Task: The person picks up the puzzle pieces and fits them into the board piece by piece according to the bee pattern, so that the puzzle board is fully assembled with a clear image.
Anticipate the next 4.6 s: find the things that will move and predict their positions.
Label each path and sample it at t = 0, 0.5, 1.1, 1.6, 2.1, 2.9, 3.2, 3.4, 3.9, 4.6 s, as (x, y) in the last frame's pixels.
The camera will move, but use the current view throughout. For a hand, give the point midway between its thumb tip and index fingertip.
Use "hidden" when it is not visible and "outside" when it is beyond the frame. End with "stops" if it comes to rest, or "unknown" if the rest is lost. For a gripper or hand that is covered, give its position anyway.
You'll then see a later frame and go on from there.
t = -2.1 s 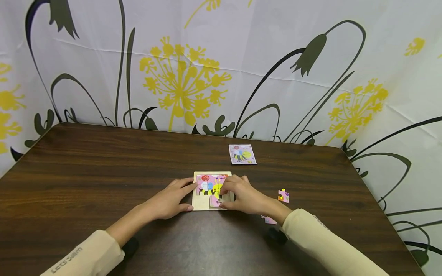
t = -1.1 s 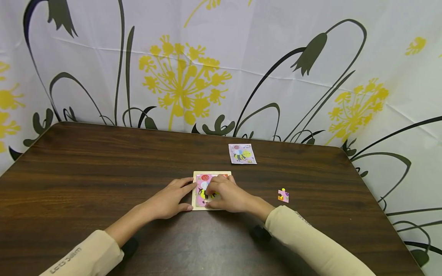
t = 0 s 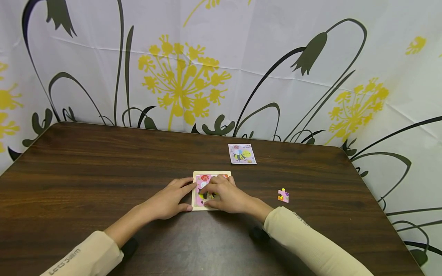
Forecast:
right hand: (194, 199) (194, 199) (193, 200) (191, 200) (191, 199) (191, 202) (191, 202) (191, 200) (193, 199) (213, 193)

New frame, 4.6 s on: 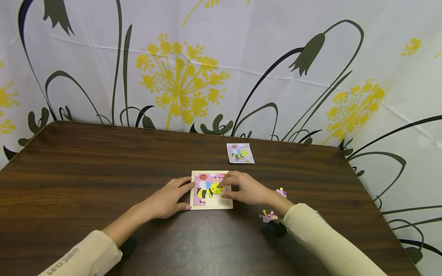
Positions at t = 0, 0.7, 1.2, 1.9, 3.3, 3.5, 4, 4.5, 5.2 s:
pink edge puzzle piece with bee belly: (269, 218) (269, 218) (268, 218) (268, 217) (240, 198) (226, 198) (212, 200) stops
right hand: (211, 193) (258, 211) (261, 218) (261, 216) (234, 197) (221, 197) (207, 198) stops

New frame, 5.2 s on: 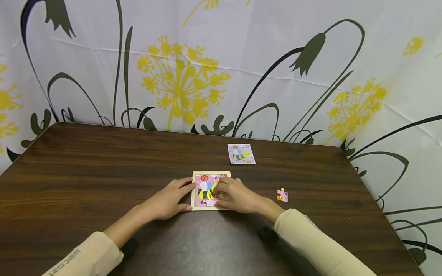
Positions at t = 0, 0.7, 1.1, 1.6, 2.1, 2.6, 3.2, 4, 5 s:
pink corner puzzle piece with yellow tab and orange patch: (282, 196) (282, 196) (282, 196) (282, 196) (282, 196) (282, 196) (283, 196) (283, 196) (272, 194)
right hand: (206, 200) (204, 200) (204, 200) (204, 200) (221, 191) (264, 187) (275, 197) (274, 197) (265, 195)

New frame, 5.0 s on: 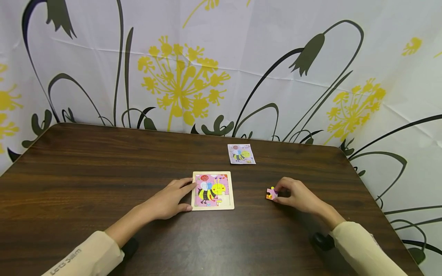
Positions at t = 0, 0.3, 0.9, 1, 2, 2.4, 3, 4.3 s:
pink corner puzzle piece with yellow tab and orange patch: (272, 194) (258, 194) (233, 199) (228, 199) (223, 201) (223, 201) (223, 201) hidden
right hand: (265, 195) (252, 194) (227, 198) (222, 199) stops

